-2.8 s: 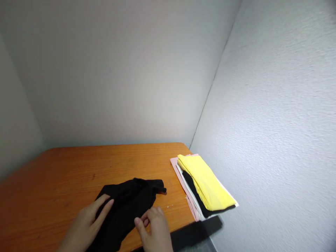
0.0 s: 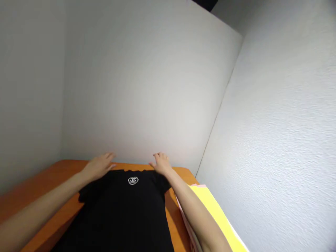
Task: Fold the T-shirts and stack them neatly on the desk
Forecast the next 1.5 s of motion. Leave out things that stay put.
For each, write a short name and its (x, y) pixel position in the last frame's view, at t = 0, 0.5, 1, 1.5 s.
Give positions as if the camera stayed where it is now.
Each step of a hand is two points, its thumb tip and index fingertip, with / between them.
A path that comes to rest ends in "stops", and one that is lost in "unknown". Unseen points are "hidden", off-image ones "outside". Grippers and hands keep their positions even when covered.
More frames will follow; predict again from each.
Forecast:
left hand: (115, 163)/(115, 155) (113, 190)/(112, 180) (111, 190)/(111, 180) (109, 195)/(109, 185)
right hand: (151, 162)/(154, 156) (143, 190)/(148, 181) (145, 190)/(149, 180) (138, 198)/(146, 186)

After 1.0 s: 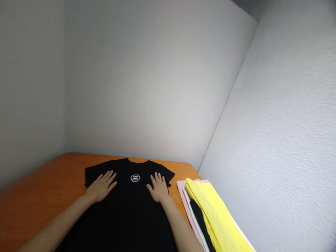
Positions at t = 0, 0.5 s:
right hand: (148, 186)/(152, 177) (141, 194)/(148, 182)

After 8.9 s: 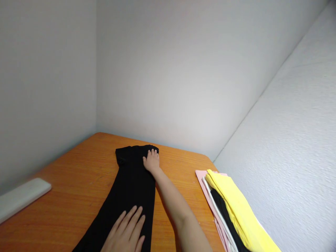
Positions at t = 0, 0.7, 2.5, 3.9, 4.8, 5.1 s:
black T-shirt with white logo: (131, 198) (131, 198) (144, 202) (138, 182) (138, 178) (138, 177)
left hand: (145, 237)/(150, 216) (158, 222)/(160, 200) (131, 199)/(127, 191) (122, 154)/(121, 156) (126, 149)/(122, 149) (134, 146)/(129, 145)
right hand: (143, 158)/(149, 151) (147, 155)/(152, 149) outside/(160, 246) (130, 164)/(139, 152) (133, 164)/(139, 152) (133, 164)/(139, 152)

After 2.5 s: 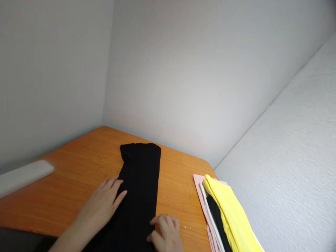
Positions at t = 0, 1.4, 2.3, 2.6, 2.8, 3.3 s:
black T-shirt with white logo: (136, 196) (134, 177) (135, 173) (135, 172) (136, 172) (140, 171)
left hand: (124, 191)/(122, 184) (122, 148)/(121, 150) (127, 144)/(123, 144) (135, 142)/(130, 140) (140, 145)/(136, 143) (144, 154)/(144, 153)
right hand: (142, 250)/(147, 242) (129, 159)/(139, 149) (132, 159)/(139, 149) (132, 159)/(139, 149) (132, 159)/(139, 148) (145, 156)/(144, 153)

